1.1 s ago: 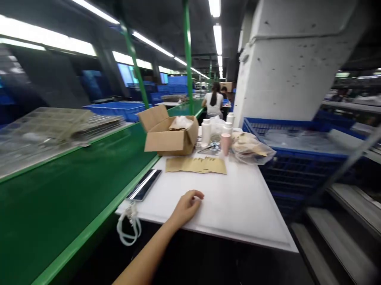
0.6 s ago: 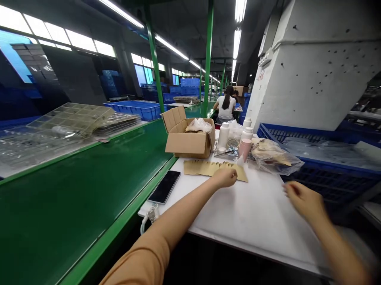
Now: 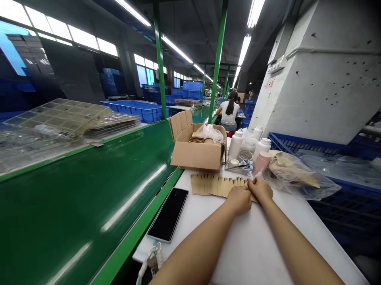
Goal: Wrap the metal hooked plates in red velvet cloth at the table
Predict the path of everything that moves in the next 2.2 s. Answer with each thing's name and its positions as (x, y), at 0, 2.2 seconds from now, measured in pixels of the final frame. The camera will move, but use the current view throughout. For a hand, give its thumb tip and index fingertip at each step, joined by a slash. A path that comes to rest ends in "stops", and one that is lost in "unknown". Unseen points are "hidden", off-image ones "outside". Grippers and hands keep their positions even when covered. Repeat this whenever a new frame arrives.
left hand: (251, 199)/(251, 198) (260, 206)/(257, 203)
right hand: (250, 180)/(253, 185) (257, 196)/(258, 197)

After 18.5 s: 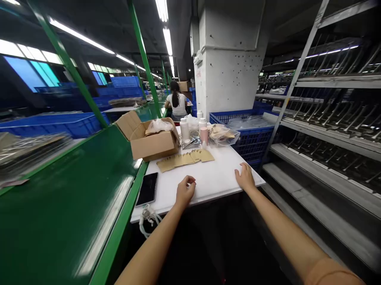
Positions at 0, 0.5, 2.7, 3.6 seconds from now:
left hand: (193, 185)/(194, 183) (188, 192)/(190, 189) unknown
right hand: (237, 170)/(239, 165) (212, 159)/(211, 156) (208, 151)/(209, 150) (203, 163)/(207, 155)

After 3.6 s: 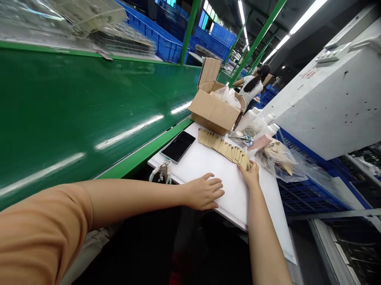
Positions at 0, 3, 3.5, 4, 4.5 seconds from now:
left hand: (219, 207)/(222, 195) (218, 208)/(221, 195) (218, 208)/(223, 195) (211, 196)/(213, 191) (211, 200)/(215, 193)
right hand: (240, 166)/(249, 161) (286, 145)/(280, 142) (244, 159)/(241, 154) (238, 155)/(236, 156) (241, 152)/(235, 153)

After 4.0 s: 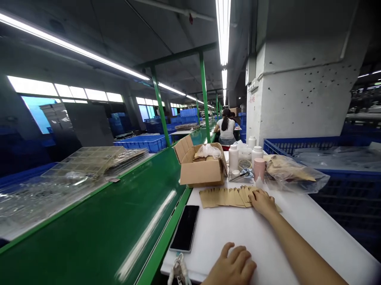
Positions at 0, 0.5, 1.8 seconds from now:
brown paper sleeve: (246, 196) (246, 198) (234, 218)
left hand: (252, 276)/(250, 265) (255, 283)/(253, 268) (230, 239)/(229, 218)
right hand: (251, 194)/(251, 196) (249, 191)/(246, 196) (235, 208)/(235, 197)

